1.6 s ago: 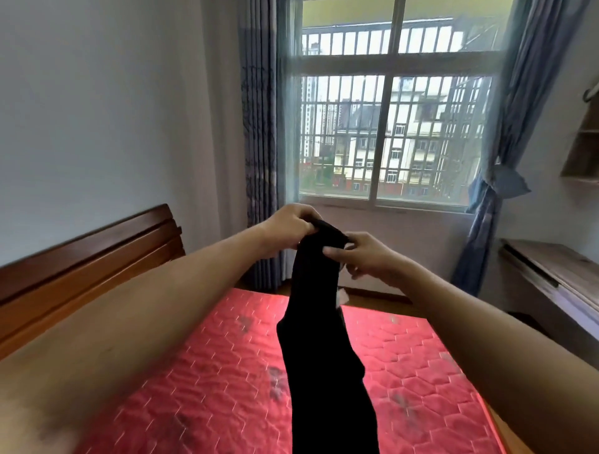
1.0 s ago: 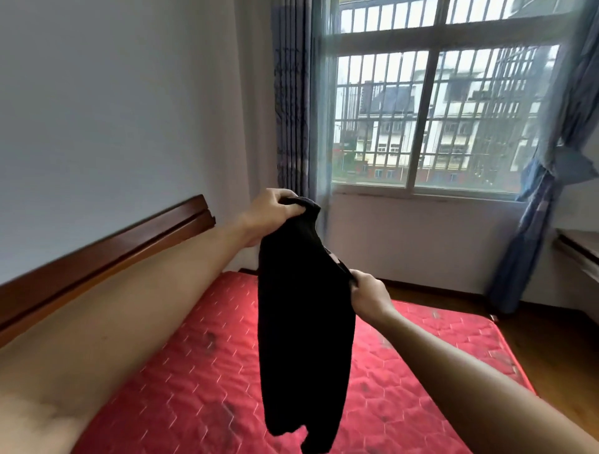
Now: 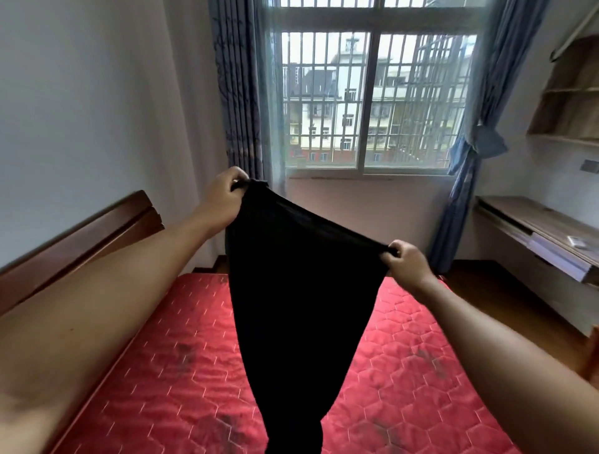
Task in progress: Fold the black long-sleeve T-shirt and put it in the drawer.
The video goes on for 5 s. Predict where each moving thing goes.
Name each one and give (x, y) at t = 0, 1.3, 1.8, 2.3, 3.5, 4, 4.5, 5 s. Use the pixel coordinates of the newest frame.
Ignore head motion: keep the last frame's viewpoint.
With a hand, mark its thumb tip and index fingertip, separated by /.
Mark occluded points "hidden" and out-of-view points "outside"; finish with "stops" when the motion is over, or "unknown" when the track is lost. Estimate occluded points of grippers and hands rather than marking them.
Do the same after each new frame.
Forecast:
black long-sleeve T-shirt: (299, 309) (358, 318) (367, 252) (353, 340) (351, 446) (346, 430) stops
left hand: (246, 184)/(250, 187) (287, 245)/(287, 251) (306, 201)/(307, 210) (309, 356)/(306, 360) (316, 424)/(317, 407) (327, 385)/(316, 367) (313, 369)/(304, 355) (281, 378)/(268, 369)
right hand: (381, 257)/(384, 261) (426, 255)/(418, 259) (423, 201)/(426, 215) (402, 369)/(402, 371) (367, 427)/(364, 410) (355, 390)/(363, 368) (367, 372)/(374, 360) (318, 405)/(315, 389)

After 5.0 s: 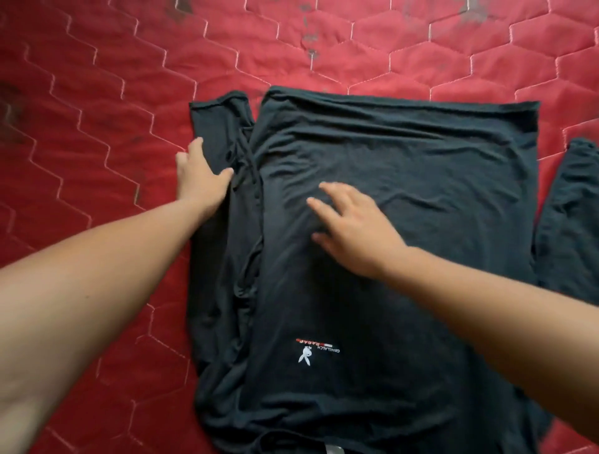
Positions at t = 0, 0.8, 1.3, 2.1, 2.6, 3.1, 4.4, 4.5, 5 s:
black long-sleeve T-shirt: (384, 286) (378, 280) (391, 277) (388, 273) (386, 284) (392, 283) (387, 294) (386, 299) (369, 282)
left hand: (232, 167)/(201, 144) (319, 265)/(329, 243) (353, 163)/(355, 158) (284, 236)/(280, 226) (251, 257)/(271, 238) (263, 271)/(276, 275) (246, 412)/(241, 392) (261, 412)/(249, 386) (490, 395)/(502, 372)
right hand: (315, 235)/(311, 197) (313, 176)/(333, 160) (426, 114)/(387, 141) (294, 265)/(293, 265) (273, 313)/(283, 318) (259, 361)/(253, 362) outside outside (575, 310)/outside

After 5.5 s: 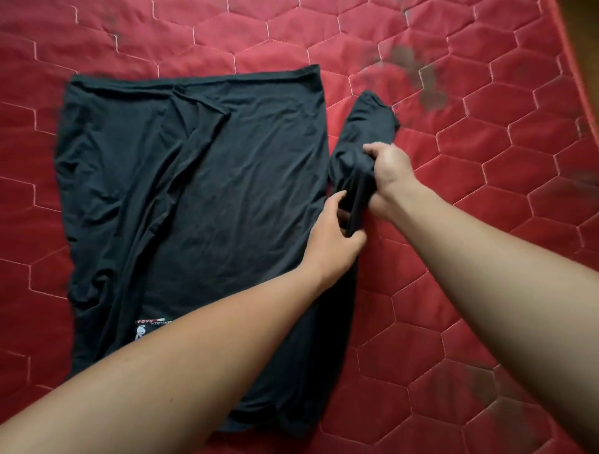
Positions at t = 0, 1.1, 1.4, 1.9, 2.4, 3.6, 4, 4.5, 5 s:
black long-sleeve T-shirt: (206, 234) (213, 237) (216, 244) (194, 254) (183, 255) (187, 275) (186, 272) (186, 253) (184, 253)
left hand: (365, 232)/(348, 195) (233, 235)/(214, 210) (204, 260)/(196, 233) (117, 321)/(111, 295) (78, 381)/(74, 376) (124, 284)/(101, 274) (81, 243)/(76, 241) (147, 229)/(132, 191) (105, 266)/(81, 232)
right hand: (357, 151)/(354, 147) (220, 185)/(210, 146) (279, 215)/(297, 191) (279, 290)/(308, 276) (311, 359)/(311, 314) (257, 259)/(273, 242) (270, 205)/(272, 203) (199, 231)/(198, 192) (149, 245)/(162, 207)

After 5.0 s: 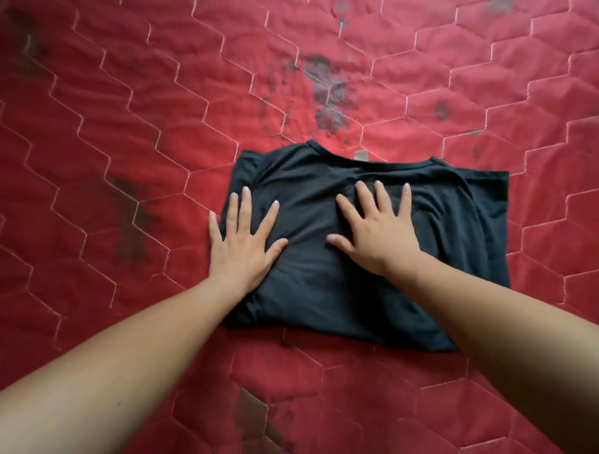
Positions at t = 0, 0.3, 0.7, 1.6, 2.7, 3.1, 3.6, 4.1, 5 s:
black long-sleeve T-shirt: (360, 251) (363, 222) (391, 228) (441, 255) (352, 258) (351, 264) (386, 271) hidden hidden
left hand: (283, 238)/(272, 200) (262, 271)/(221, 228) (312, 296)/(303, 265) (394, 310)/(384, 294) (314, 271)/(300, 225) (290, 259)/(290, 234) (265, 248)/(296, 195) unknown
right hand: (330, 232)/(343, 198) (222, 203)/(238, 171) (298, 192)/(295, 165) (437, 208)/(430, 156) (370, 265)/(385, 227) (399, 268)/(403, 254) (510, 280)/(492, 238) unknown

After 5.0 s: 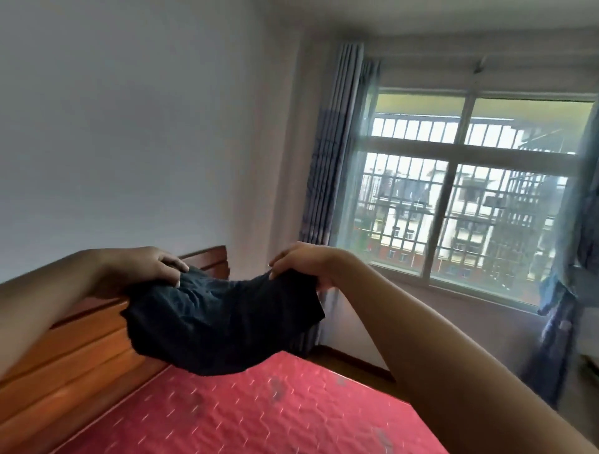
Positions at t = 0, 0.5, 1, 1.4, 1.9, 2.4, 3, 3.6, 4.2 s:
black long-sleeve T-shirt: (223, 320) outside hidden hidden hidden hidden hidden hidden hidden
right hand: (271, 279)/(271, 276) outside unknown

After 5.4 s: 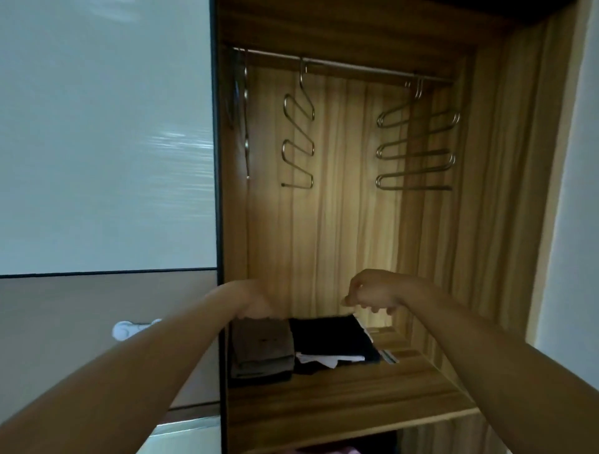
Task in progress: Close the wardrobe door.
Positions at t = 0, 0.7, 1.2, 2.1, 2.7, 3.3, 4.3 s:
white and taupe sliding wardrobe door: (103, 243) outside outside (193, 238) (302, 243) (359, 245) (392, 243)
left hand: (278, 306)/(272, 318) (129, 270)/(136, 224) (144, 248)/(146, 196) (299, 248)/(306, 206) (397, 247)/(406, 209) (458, 244)/(466, 210) (488, 244)/(493, 215)
right hand: (342, 304)/(353, 305) (188, 221)/(198, 170) (186, 233)/(187, 160) (346, 226)/(371, 207) (440, 230)/(459, 222) (422, 297)/(469, 273) (475, 307)/(489, 278)

